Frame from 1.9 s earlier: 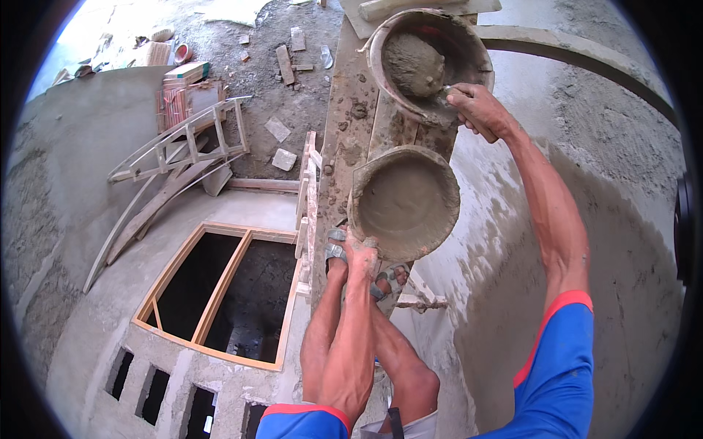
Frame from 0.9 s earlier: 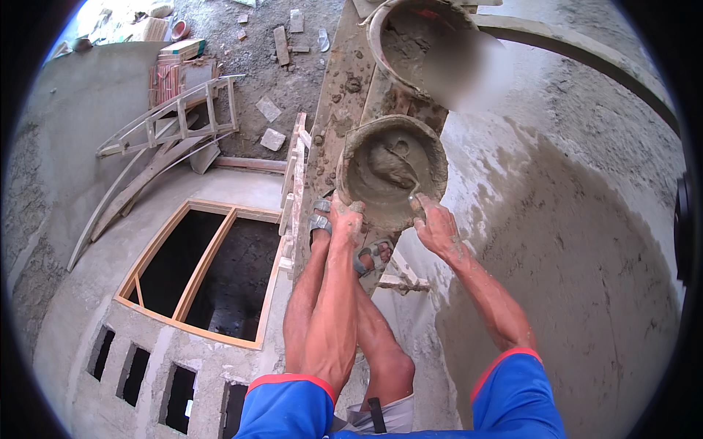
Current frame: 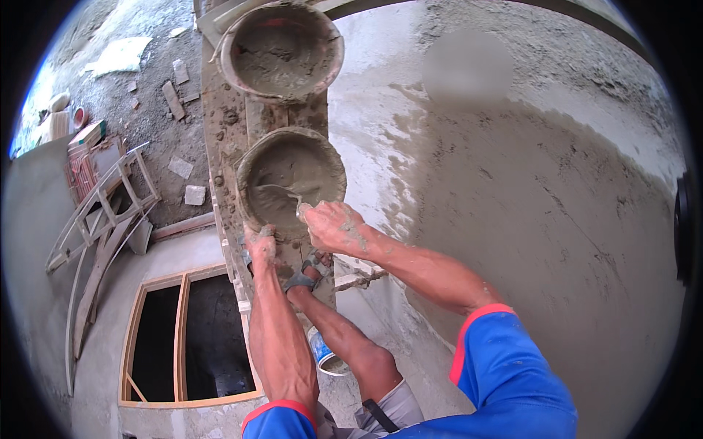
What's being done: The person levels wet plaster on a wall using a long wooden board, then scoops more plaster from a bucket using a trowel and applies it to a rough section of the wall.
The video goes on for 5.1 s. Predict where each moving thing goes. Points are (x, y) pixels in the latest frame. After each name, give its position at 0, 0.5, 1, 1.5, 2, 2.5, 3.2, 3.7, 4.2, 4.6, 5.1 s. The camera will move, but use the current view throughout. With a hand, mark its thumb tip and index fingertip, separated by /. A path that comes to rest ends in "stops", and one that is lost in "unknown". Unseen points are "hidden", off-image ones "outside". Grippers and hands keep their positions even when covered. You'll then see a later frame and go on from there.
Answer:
mortar-coated bucket with wire handle: (292, 181) (291, 187) (286, 181) (282, 182) (286, 184) (287, 183) (269, 185) (288, 181) (287, 182) (279, 179) (276, 178)
wooden-handled trowel: (286, 194) (300, 187) (297, 178) (304, 175) (290, 199) (306, 181) (283, 197) (312, 176) (321, 164) (280, 185) (293, 164)
left hand: (270, 228)/(257, 212) (272, 232)/(260, 221) (271, 228)/(259, 220) (266, 224)/(260, 213) (267, 224)/(265, 216) (266, 228)/(269, 224) (251, 231)/(244, 218) (270, 226)/(260, 209) (250, 220)/(242, 202) (242, 209)/(240, 189) (242, 206)/(245, 187)
right hand: (318, 221)/(314, 213) (308, 220)/(309, 220) (316, 200)/(317, 198) (313, 208)/(316, 205) (294, 241)/(294, 233) (304, 217)/(305, 212) (284, 235)/(286, 235) (310, 206)/(310, 202) (324, 200)/(321, 190) (297, 226)/(294, 208) (299, 198)/(301, 195)

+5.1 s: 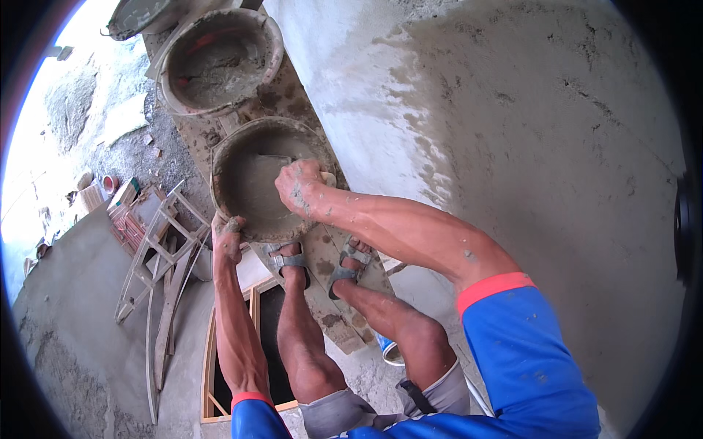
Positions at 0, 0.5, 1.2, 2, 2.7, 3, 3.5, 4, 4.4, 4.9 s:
mortar-coated bucket with wire handle: (270, 180) (278, 179) (292, 158) (291, 157) (292, 153) (296, 135) (304, 104) (305, 102) (288, 131) (297, 156)
wooden-handled trowel: (280, 160) (283, 176) (292, 182) (306, 150) (310, 148) hidden hidden hidden (286, 151) (307, 119)
left hand: (244, 220)/(243, 199) (255, 225)/(252, 207) (268, 203)/(262, 184) (260, 197)/(246, 173) (252, 186)/(257, 182) (289, 140)/(285, 126) (322, 125)/(319, 107) (324, 123)/(319, 104) (298, 136)/(290, 116) (263, 187)/(249, 167)
right hand: (297, 193)/(301, 189) (317, 199)/(317, 193) (323, 210)/(323, 204) (329, 185)/(328, 182) (324, 177)/(325, 171) (299, 195)/(306, 184) (309, 134)/(313, 128) (307, 164)/(311, 153) (315, 170)/(316, 165) (332, 150)/(334, 145)

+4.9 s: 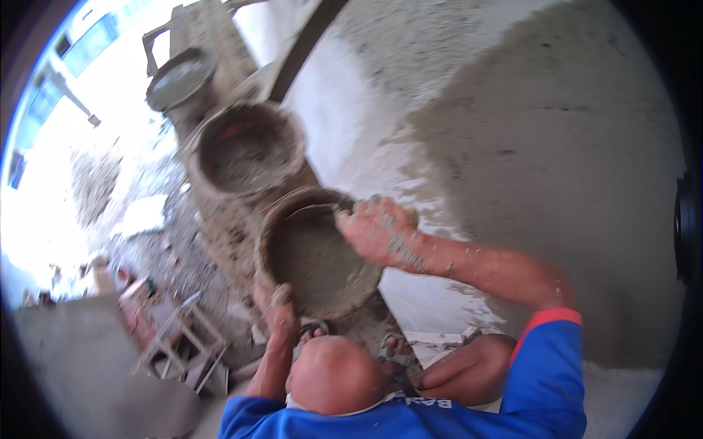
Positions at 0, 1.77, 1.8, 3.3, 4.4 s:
wooden-handled trowel: (327, 209) (331, 239) (333, 245) (357, 242) (403, 188)
right hand: (355, 238)/(357, 234) (359, 270)/(361, 267) (359, 274)/(361, 271) (376, 250)/(378, 243) (447, 208)/(447, 196)

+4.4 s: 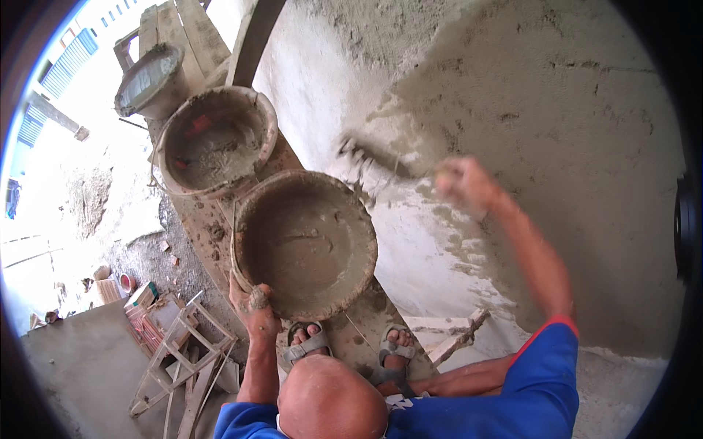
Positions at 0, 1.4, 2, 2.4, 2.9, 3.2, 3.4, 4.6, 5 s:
mortar-coated bucket with wire handle: (304, 245) (301, 244) (314, 241) (309, 243) (307, 242) (309, 242) (309, 241) (306, 242) (335, 250)
wooden-handled trowel: (395, 165) (391, 162) (361, 209) (327, 262) (402, 207) (526, 139) (374, 212) (520, 189) (381, 226)
left hand: (267, 287)/(252, 259) (264, 283)/(249, 258) (277, 280)/(262, 256) (274, 281)/(261, 256) (266, 282)/(249, 250) (268, 281)/(255, 251) (269, 280)/(257, 253) (263, 280)/(246, 248) (290, 289)/(275, 246)
right hand: (447, 184)/(446, 171) (456, 178)/(450, 160) (415, 237)/(397, 222) (376, 273)/(363, 254) (450, 224)/(447, 209) (541, 180)/(540, 163) (439, 239)/(427, 217) (533, 226)/(536, 209) (433, 258)/(418, 242)

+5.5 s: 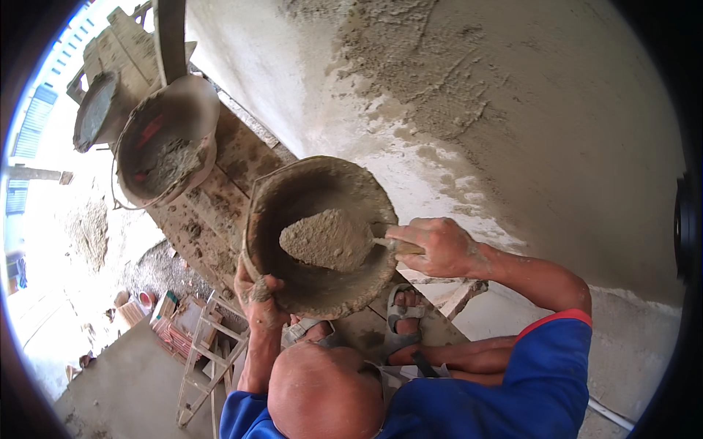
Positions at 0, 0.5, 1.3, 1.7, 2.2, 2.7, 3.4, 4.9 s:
mortar-coated bucket with wire handle: (321, 238) (318, 237) (343, 242) (334, 248) (345, 246) (356, 232) (326, 236) (314, 209)
wooden-handled trowel: (346, 241) (481, 162) (358, 252) (434, 264) (481, 214) (369, 238) (586, 140) (427, 148)
left hand: (278, 281)/(262, 239) (268, 280)/(255, 246) (295, 284)/(285, 242) (285, 285)/(268, 247) (299, 278)/(281, 241) (305, 270)/(295, 226) (285, 277)/(268, 232) (264, 249)/(244, 195)
right hand: (406, 260)/(392, 235) (513, 198)/(509, 181) (402, 264)/(389, 245) (486, 280)/(481, 254) (522, 253)/(521, 226) (419, 256)/(409, 235) (600, 197)/(605, 165) (510, 186)/(500, 149)

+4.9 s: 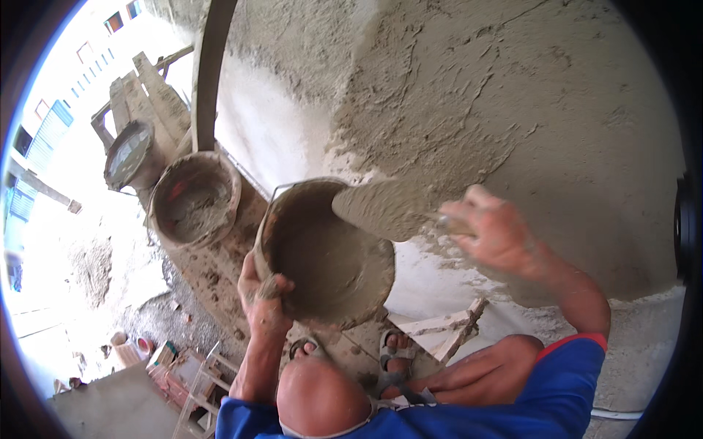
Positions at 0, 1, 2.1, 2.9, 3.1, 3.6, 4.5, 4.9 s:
mortar-coated bucket with wire handle: (325, 255) (290, 220) (329, 190) (359, 205) (386, 204) (391, 192) (576, 189) (583, 180)
wooden-handled trowel: (401, 212) (405, 79) (372, 205) (409, 178) (414, 224) (463, 200) (535, 240) (588, 228)
left hand: (289, 280)/(276, 243) (243, 254)/(230, 209) (273, 220)/(266, 168) (307, 214)/(299, 166) (332, 208)/(326, 155) (315, 209)/(315, 148) (552, 211)/(522, 129) (570, 207)/(518, 108)
right hand: (463, 231)/(453, 206) (488, 85)/(473, 70) (449, 225)/(433, 189) (467, 199)/(460, 183) (444, 237)/(433, 221) (545, 233)/(533, 192) (565, 268)/(549, 241) (624, 269)/(620, 228)

